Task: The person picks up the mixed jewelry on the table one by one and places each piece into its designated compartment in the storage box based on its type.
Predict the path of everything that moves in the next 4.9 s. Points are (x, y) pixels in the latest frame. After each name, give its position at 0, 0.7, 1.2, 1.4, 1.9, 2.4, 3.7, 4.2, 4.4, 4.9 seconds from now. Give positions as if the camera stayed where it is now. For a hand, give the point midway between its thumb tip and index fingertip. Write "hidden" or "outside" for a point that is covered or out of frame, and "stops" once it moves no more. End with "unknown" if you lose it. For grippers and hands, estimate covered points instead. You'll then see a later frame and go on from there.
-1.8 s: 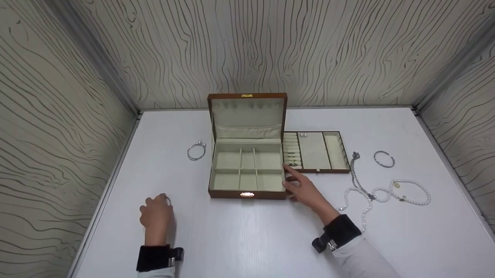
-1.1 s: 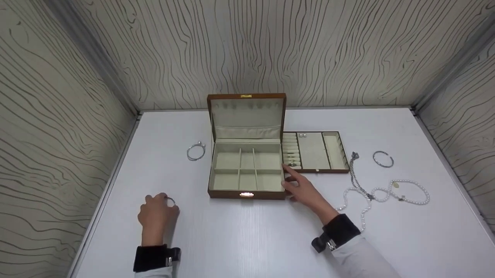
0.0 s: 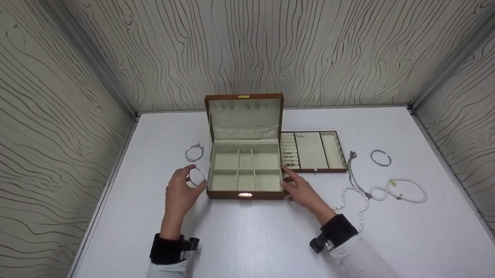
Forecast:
twisted silver bangle: (196, 177) (225, 159) (229, 155) (230, 156) (230, 159) stops
silver bangle with small bells: (194, 153) (194, 153) (194, 153) (194, 153) (194, 153) (194, 153) (194, 153) (194, 155) (193, 160) (192, 168)
left hand: (206, 180) (237, 163) (239, 160) (239, 164) (236, 169) (236, 169) (198, 166) (199, 172) (198, 176) (200, 179)

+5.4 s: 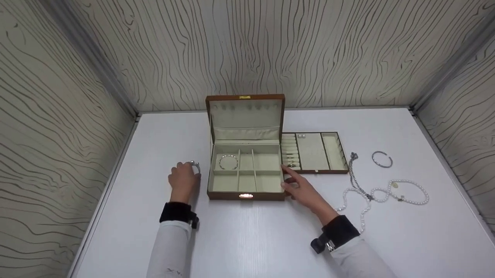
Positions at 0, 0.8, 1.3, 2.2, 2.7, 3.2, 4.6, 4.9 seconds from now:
silver bangle with small bells: (192, 168) (192, 170) (192, 167) (226, 170) (229, 176) (229, 178) (230, 180) (229, 182)
left hand: (202, 178) (202, 181) (201, 177) (233, 182) (236, 190) (236, 191) (234, 188) (229, 184)

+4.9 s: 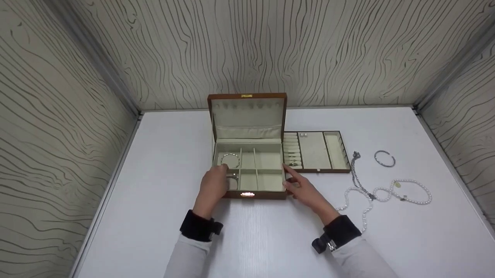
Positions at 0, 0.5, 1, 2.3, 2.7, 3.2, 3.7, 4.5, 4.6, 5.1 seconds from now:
left hand: (231, 182) (220, 172) stops
right hand: (289, 180) (289, 179) (289, 179) (291, 181) (327, 172) (379, 165) (381, 170) (382, 177) stops

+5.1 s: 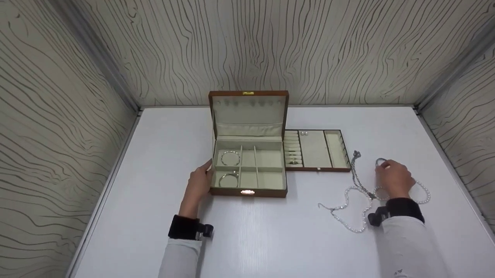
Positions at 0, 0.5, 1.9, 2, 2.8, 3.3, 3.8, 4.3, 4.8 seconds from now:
open silver cuff bangle: (384, 164) hidden (275, 154) (272, 154) (267, 156) (266, 157) (268, 158) stops

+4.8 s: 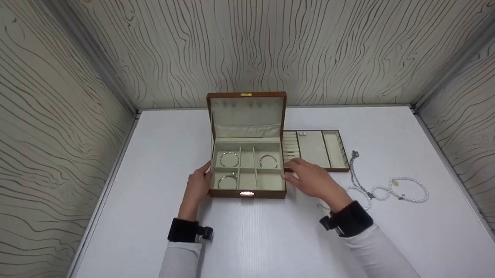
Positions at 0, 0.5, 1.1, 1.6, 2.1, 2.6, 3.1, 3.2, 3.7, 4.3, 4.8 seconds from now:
white pearl necklace with clasp chain: (357, 199) (357, 199) (357, 199) (352, 211) (350, 201) (348, 179) (335, 157) (328, 156) (291, 156) (271, 173) (269, 177)
right hand: (290, 177) (358, 188) (376, 210) (377, 209) (368, 192) (367, 176) (352, 156) (346, 154) (308, 153) (284, 169) (281, 175)

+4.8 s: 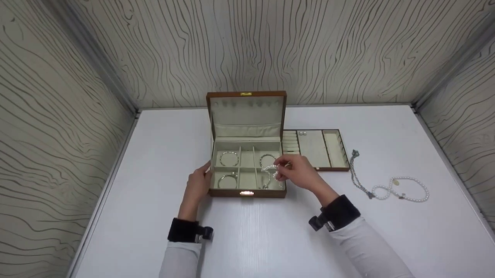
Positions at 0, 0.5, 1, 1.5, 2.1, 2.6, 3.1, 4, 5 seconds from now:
right hand: (281, 174) (280, 178) (276, 187) (275, 192) (277, 196) (279, 204) (276, 202) (273, 202) (267, 187)

